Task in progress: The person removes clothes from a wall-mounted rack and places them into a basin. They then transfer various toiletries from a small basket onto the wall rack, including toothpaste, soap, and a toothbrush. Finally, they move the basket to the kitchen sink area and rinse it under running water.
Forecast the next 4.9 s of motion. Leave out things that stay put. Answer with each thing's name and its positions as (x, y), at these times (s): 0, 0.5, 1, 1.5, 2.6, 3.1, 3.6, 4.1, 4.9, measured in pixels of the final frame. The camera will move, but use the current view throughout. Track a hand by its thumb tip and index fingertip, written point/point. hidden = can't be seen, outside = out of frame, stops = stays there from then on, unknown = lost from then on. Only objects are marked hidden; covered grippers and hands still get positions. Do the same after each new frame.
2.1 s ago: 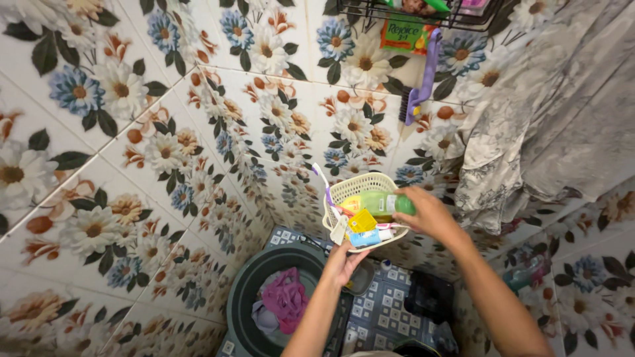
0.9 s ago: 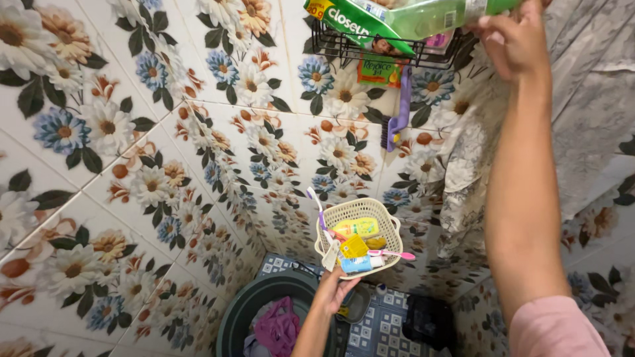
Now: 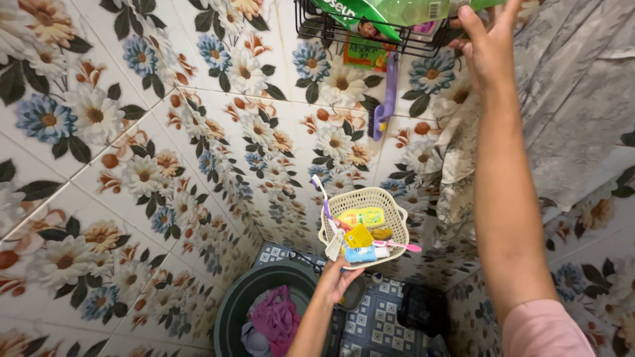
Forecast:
cream plastic basket: (363, 227) (363, 228) (365, 230) (364, 228) (368, 229) (365, 235) (372, 262) (382, 257) (385, 252)
translucent green tube: (422, 8) (419, 8) (469, 1) outside (429, 23) hidden hidden hidden hidden
purple and white toothbrush: (325, 204) (326, 205) (329, 207) (329, 205) (332, 204) (329, 211) (342, 231) (349, 226) (357, 229)
pink and white toothbrush: (397, 245) (396, 246) (398, 251) (398, 249) (402, 251) (397, 256) (393, 289) (360, 220) (359, 228)
coral pink toothbrush: hidden hidden hidden hidden hidden hidden (353, 256) (389, 273) (395, 273)
small white tube: (335, 245) (335, 246) (336, 247) (336, 246) (338, 245) (337, 255) (340, 275) (348, 269) (351, 263)
small blue bottle with white cap: (366, 254) (366, 256) (367, 258) (367, 256) (369, 257) (367, 263) (365, 290) (375, 284) (378, 280)
yellow bottle with green cap: (362, 216) (361, 218) (364, 220) (364, 218) (366, 219) (364, 225) (373, 253) hidden hidden
yellow sachet: (358, 236) (358, 238) (360, 240) (359, 239) (362, 240) (360, 245) (362, 271) (369, 264) (376, 262)
left hand: (346, 255)/(349, 246) (347, 257)/(349, 247) (348, 258)/(349, 248) (348, 258)/(349, 245) (349, 258)/(351, 246) (349, 269)/(349, 255) (348, 282)/(352, 275) (357, 286)/(358, 273) (360, 276)/(364, 266)

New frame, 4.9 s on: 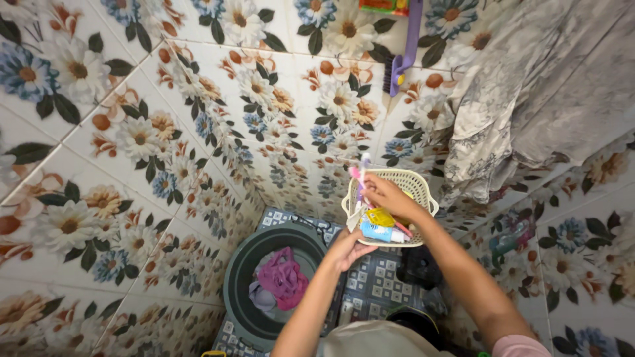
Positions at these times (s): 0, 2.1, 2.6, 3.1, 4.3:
cream plastic basket: (389, 206) (376, 175) (370, 177) (370, 183) (378, 205)
pink and white toothbrush: (361, 183) outside outside hidden hidden
coral pink toothbrush: (399, 226) (385, 190) (379, 192) (384, 199) (363, 206)
small white tube: (354, 218) (342, 186) (337, 189) (338, 197) (344, 222)
small blue bottle with white cap: (381, 233) (370, 202) (366, 203) (367, 210) (365, 230)
yellow bottle with green cap: hidden (375, 165) (369, 168) (370, 174) (370, 191)
yellow sachet: (379, 216) (369, 182) (364, 183) (365, 191) hidden
left hand: (363, 230)/(367, 221) (351, 196)/(356, 192) (347, 200)/(351, 193) (348, 205)/(352, 200) (354, 241)/(352, 226)
right hand: (364, 192)/(362, 185) outside unknown

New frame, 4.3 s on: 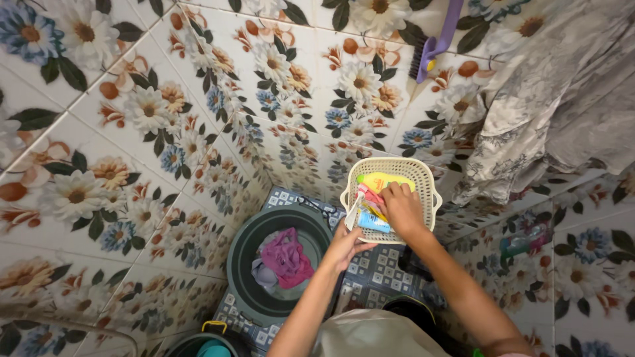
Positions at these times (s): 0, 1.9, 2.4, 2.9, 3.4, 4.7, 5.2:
cream plastic basket: (391, 198) (384, 171) (389, 187) (389, 198) (385, 200) (379, 193) (377, 194)
small white tube: (353, 212) (347, 186) (351, 202) (353, 212) (390, 165) (421, 158) (410, 160)
small blue bottle with white cap: (374, 222) (378, 198) (379, 213) (380, 222) (380, 225) (374, 220) (372, 222)
yellow bottle with green cap: (384, 182) (383, 157) (374, 171) (371, 181) (373, 186) (368, 180) (365, 182)
yellow sachet: hidden (379, 177) (379, 192) (388, 198) (396, 204) (390, 195) (388, 194)
left hand: (362, 232)/(360, 217) (355, 199)/(359, 190) (361, 216)/(364, 204) (363, 229)/(364, 216) (361, 229)/(363, 218) (355, 227)/(357, 215) (354, 227)/(354, 215)
right hand: (378, 206)/(382, 197) outside (383, 194)/(381, 171) (378, 198)/(368, 184) (390, 176)/(395, 168) (424, 162)/(430, 151) (420, 157)/(418, 155)

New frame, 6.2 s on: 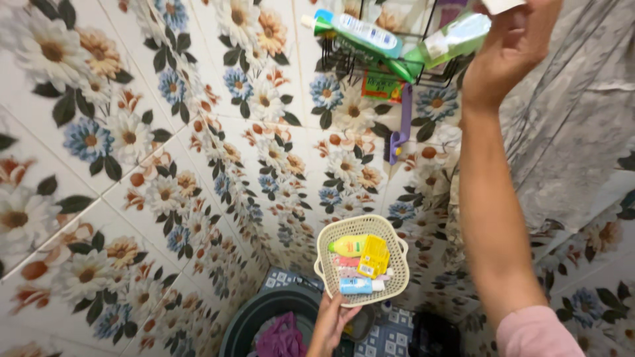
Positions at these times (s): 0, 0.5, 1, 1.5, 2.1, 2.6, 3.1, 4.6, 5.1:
cream plastic basket: (361, 260) (360, 262) (363, 257) (366, 271) (369, 272) (376, 278) (372, 274) (356, 260) (359, 257)
small blue bottle with white cap: (361, 286) (359, 287) (361, 284) (358, 296) (358, 290) (365, 272) (375, 252) hidden hidden
yellow bottle with green cap: (351, 246) (349, 249) (351, 243) (353, 257) (360, 260) (354, 265) (358, 262) (347, 248) (351, 243)
yellow sachet: (373, 257) (371, 259) (374, 254) (378, 260) (387, 263) (398, 275) (382, 287) (369, 263) (371, 259)
left hand: (342, 293)/(342, 281) (339, 294)/(341, 285) (341, 291)/(342, 281) (348, 308)/(346, 295) (352, 308)/(353, 296) (356, 312)/(356, 303) (354, 307)/(354, 295) (338, 295)/(339, 285) (341, 291)/(342, 281)

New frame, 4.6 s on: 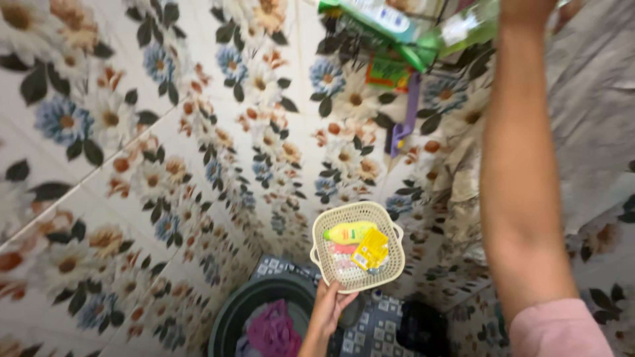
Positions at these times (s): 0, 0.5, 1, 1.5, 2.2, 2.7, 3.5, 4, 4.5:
cream plastic basket: (357, 246) (360, 242) (363, 245) (374, 267) (363, 251) (359, 236) (350, 236) (348, 237) (358, 256)
yellow bottle with green cap: (348, 233) (352, 229) (353, 233) (355, 250) (363, 223) outside outside hidden hidden
yellow sachet: (370, 249) (373, 246) (376, 249) (376, 282) (374, 262) (369, 246) (360, 244) (360, 246) (366, 269)
left hand: (337, 280)/(338, 270) (340, 275)/(342, 266) (343, 283)/(343, 271) (353, 303)/(347, 288) (345, 286)/(342, 276) (341, 261)/(337, 252) (335, 267)/(328, 256) (330, 273)/(328, 263) (343, 295)/(336, 279)

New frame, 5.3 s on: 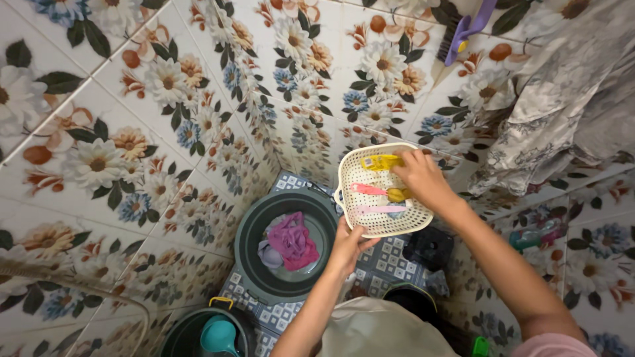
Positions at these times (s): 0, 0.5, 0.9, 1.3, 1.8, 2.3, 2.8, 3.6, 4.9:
cream plastic basket: (385, 189) (388, 192) (387, 194) (386, 197) (386, 196) (389, 194) (390, 198) (394, 204) (407, 214)
yellow sachet: (382, 162) (387, 180) (389, 182) (387, 181) (389, 182) (390, 187) (393, 191) (398, 200) (408, 197)
pale pink slim razor: (381, 208) (382, 212) (384, 214) (384, 218) (382, 214) (380, 214) (413, 182) (399, 189) hidden
left hand: (364, 228)/(358, 214) (365, 229)/(360, 215) (366, 230)/(362, 218) (364, 233)/(361, 221) (365, 234)/(359, 220) (367, 234)/(360, 218) (369, 236)/(361, 222) (374, 240)/(368, 227) (380, 246)/(374, 232)
right hand: (404, 179)/(395, 171) (401, 199)/(400, 190) (401, 198)/(401, 192) (399, 197)/(395, 189) (407, 197)/(403, 190) (399, 218)/(399, 210) (426, 191)/(430, 184) (410, 211)/(410, 197) (420, 215)/(421, 210)

